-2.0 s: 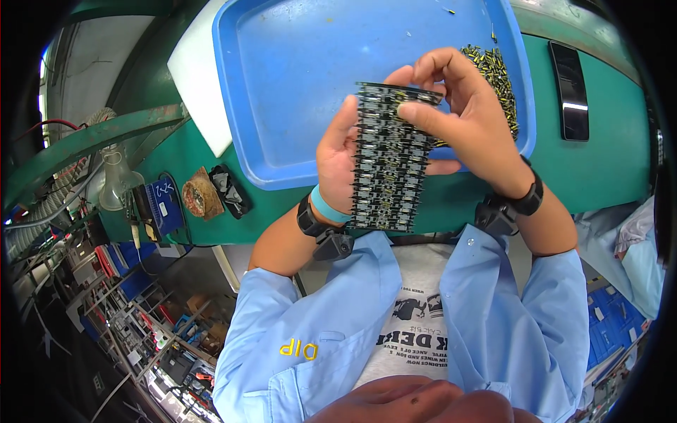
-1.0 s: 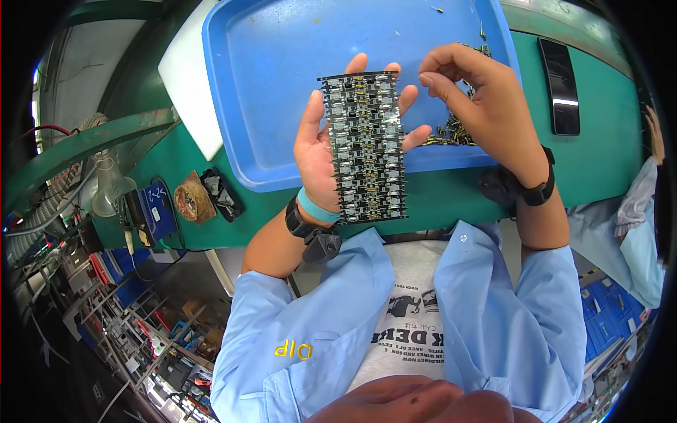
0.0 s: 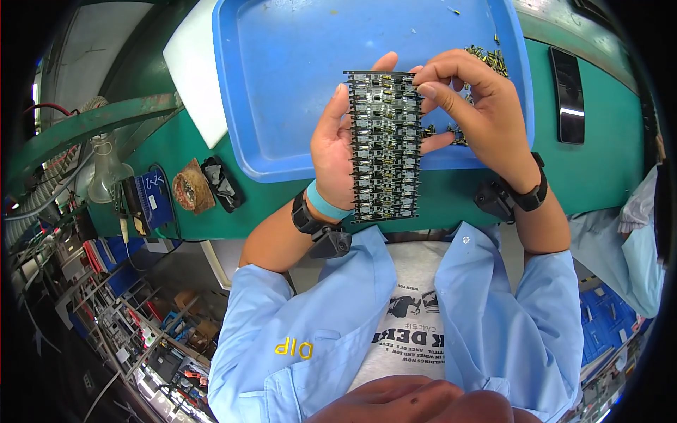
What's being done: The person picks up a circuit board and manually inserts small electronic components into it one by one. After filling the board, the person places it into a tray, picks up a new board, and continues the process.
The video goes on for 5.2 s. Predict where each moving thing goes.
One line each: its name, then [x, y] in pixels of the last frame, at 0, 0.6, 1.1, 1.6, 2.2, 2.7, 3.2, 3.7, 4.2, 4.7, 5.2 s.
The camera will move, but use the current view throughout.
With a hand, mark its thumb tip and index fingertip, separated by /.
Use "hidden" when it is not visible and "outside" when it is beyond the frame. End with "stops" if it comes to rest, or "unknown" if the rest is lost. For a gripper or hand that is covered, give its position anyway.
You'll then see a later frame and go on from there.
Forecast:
black circuit board panel: [384, 146] [386, 147] [387, 145] [389, 147] [390, 147] [386, 145] [368, 139] [373, 141] [377, 143] [380, 144] [383, 144]
small black and yellow capacitor: [417, 92] [407, 101] [404, 106] [399, 111] [395, 116] hidden hidden hidden hidden hidden hidden
small black and yellow capacitor: hidden hidden hidden hidden hidden hidden hidden [455, 106] [430, 82] [425, 82] [400, 119]
left hand: [339, 84]/[391, 56] [337, 86]/[393, 59] [345, 85]/[399, 63] [347, 86]/[401, 63] [352, 87]/[405, 65] [343, 83]/[399, 60] [321, 78]/[373, 43] unknown
right hand: [427, 91]/[422, 82] [423, 103]/[415, 92] [418, 107]/[416, 97] [415, 113]/[411, 100] [413, 120]/[407, 107] [408, 127]/[392, 110] [453, 95]/[450, 72] [470, 102]/[470, 94] [439, 89]/[425, 76] [435, 87]/[425, 77] [415, 120]/[410, 108]

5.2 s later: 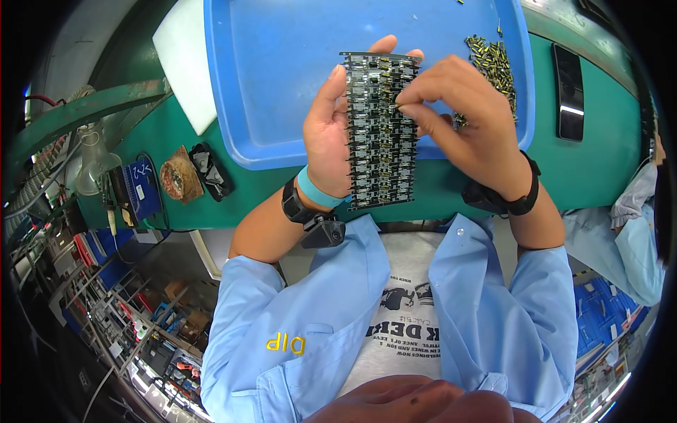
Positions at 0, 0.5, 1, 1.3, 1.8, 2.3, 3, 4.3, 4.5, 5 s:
small black and yellow capacitor: hidden hidden hidden hidden hidden hidden [440, 83] [388, 119] [386, 120] hidden
left hand: [335, 65]/[392, 41] [342, 66]/[398, 45] [346, 68]/[399, 45] [345, 68]/[399, 45] [345, 67]/[400, 45] [330, 62]/[385, 34] [322, 65]/[373, 32] [336, 65]/[391, 41] stops
right hand: [414, 107]/[409, 94] [405, 114]/[404, 101] [409, 120]/[404, 107] [411, 120]/[402, 106] [411, 124]/[394, 104] [434, 102]/[415, 77] [455, 92]/[452, 84] [411, 123]/[399, 110] [410, 126]/[395, 113] [410, 128]/[387, 115]

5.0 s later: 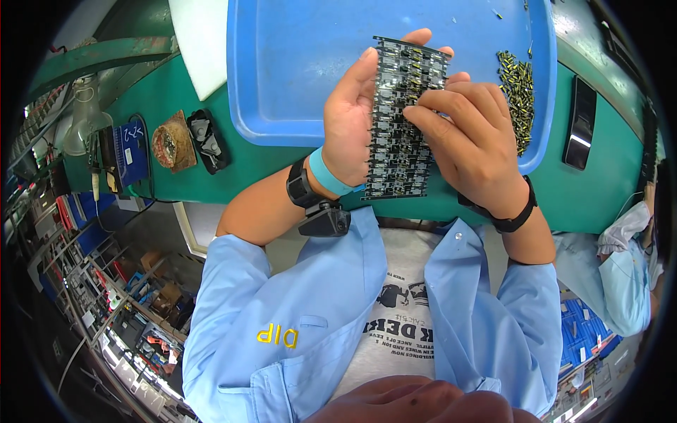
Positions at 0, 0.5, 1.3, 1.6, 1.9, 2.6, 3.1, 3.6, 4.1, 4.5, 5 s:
small black and yellow capacitor: hidden hidden [474, 104] [472, 89] [464, 90] [413, 119] [410, 125] hidden hidden hidden hidden
left hand: [371, 48]/[427, 36] [356, 45]/[418, 23] [360, 47]/[419, 27] [359, 44]/[418, 26] [359, 45]/[422, 29] [366, 44]/[427, 33] [368, 43]/[428, 33] [366, 43]/[426, 31] [349, 39]/[414, 15] stops
right hand: [433, 127]/[416, 110] [494, 106]/[491, 88] [475, 118]/[480, 105] [477, 99]/[472, 86] [474, 93]/[465, 83] [427, 127]/[421, 114] [426, 130]/[417, 112] [431, 137]/[412, 121] [476, 117]/[473, 89] [474, 126]/[481, 120] [467, 113]/[463, 98]

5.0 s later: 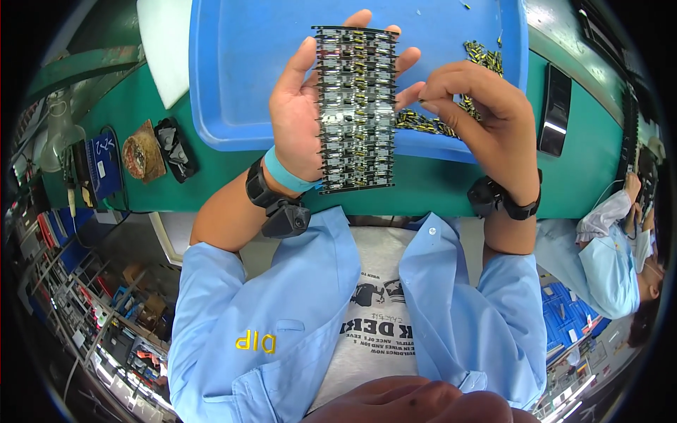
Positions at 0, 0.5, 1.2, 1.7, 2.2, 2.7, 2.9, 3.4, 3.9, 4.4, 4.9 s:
black circuit board panel: [357, 109] [357, 108] [355, 107] [359, 104] [360, 103] [360, 103] [360, 104] [361, 104] [342, 111] [366, 106] [367, 106]
small black and yellow capacitor: [421, 100] [373, 117] [374, 122] [371, 127] [369, 128] [376, 125] [374, 125] [374, 129] hidden hidden hidden
left hand: [308, 40]/[372, 9] [317, 41]/[372, 8] [319, 25]/[378, 3] [318, 37]/[371, 18] unknown
right hand: [431, 105]/[426, 89] [384, 125]/[378, 91] [386, 125]/[379, 98] [393, 129]/[380, 112] [386, 127]/[377, 111] [392, 126]/[384, 107] [385, 128]/[383, 110] [394, 128]/[382, 115] [392, 133]/[366, 123] [405, 135]/[374, 120] [406, 137]/[375, 118]

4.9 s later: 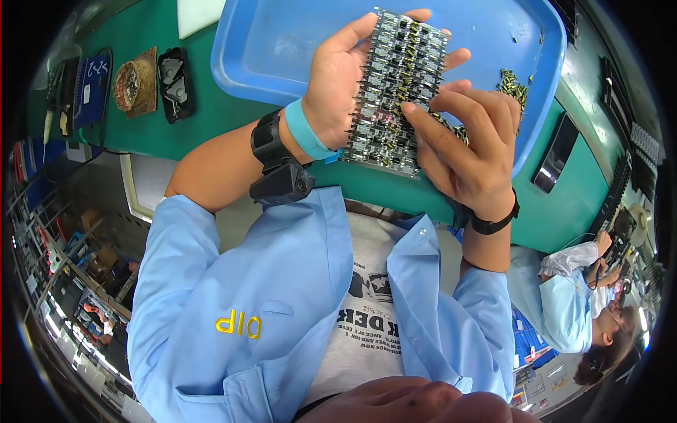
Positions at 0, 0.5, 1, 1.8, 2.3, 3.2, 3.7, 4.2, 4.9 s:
black circuit board panel: [396, 95] [389, 90] [392, 85] [398, 85] [399, 84] [404, 88] [398, 83] stops
small black and yellow capacitor: hidden hidden [480, 79] [405, 122] [399, 122] [397, 121] [397, 121] [396, 121] hidden
left hand: [385, 16]/[436, 17] [367, 8]/[437, 21] [364, 9]/[434, 21] [376, 3]/[438, 15] [377, 5]/[435, 18] [386, 7]/[442, 23] [376, 9]/[432, 19] [382, 6]/[439, 15] outside/[436, 0]
right hand: [429, 135]/[411, 109] [498, 110]/[503, 93] [488, 90]/[491, 71] [415, 129]/[430, 112] [414, 121]/[418, 114] [409, 147]/[406, 129] [412, 138]/[406, 125] [408, 146]/[408, 126] [443, 127]/[430, 102]

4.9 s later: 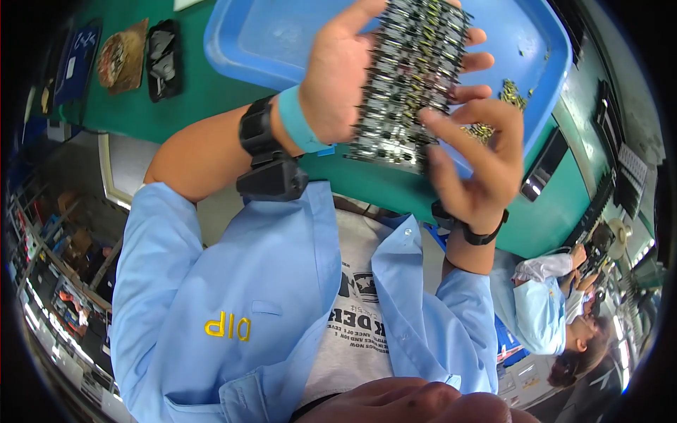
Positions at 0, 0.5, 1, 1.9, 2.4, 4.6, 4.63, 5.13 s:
black circuit board panel: [409, 80] [408, 74] [401, 73] [406, 77] [409, 79] [399, 67] [399, 67] [408, 70]
small black and yellow capacitor: hidden hidden [457, 115] [405, 124] [401, 128] hidden hidden hidden
small black and yellow capacitor: hidden hidden hidden hidden hidden [459, 106] [460, 108] [426, 135]
left hand: outside/[464, 8] outside outside/[444, 8] outside/[448, 12] outside/[448, 14] outside/[440, 2] outside outside/[458, 19]
right hand: [448, 132]/[443, 106] [449, 126]/[449, 116] [461, 120]/[461, 109] [419, 130]/[416, 116] [418, 140]/[412, 120] [463, 115]/[468, 101] [464, 115]/[468, 101] [434, 134]/[440, 121]

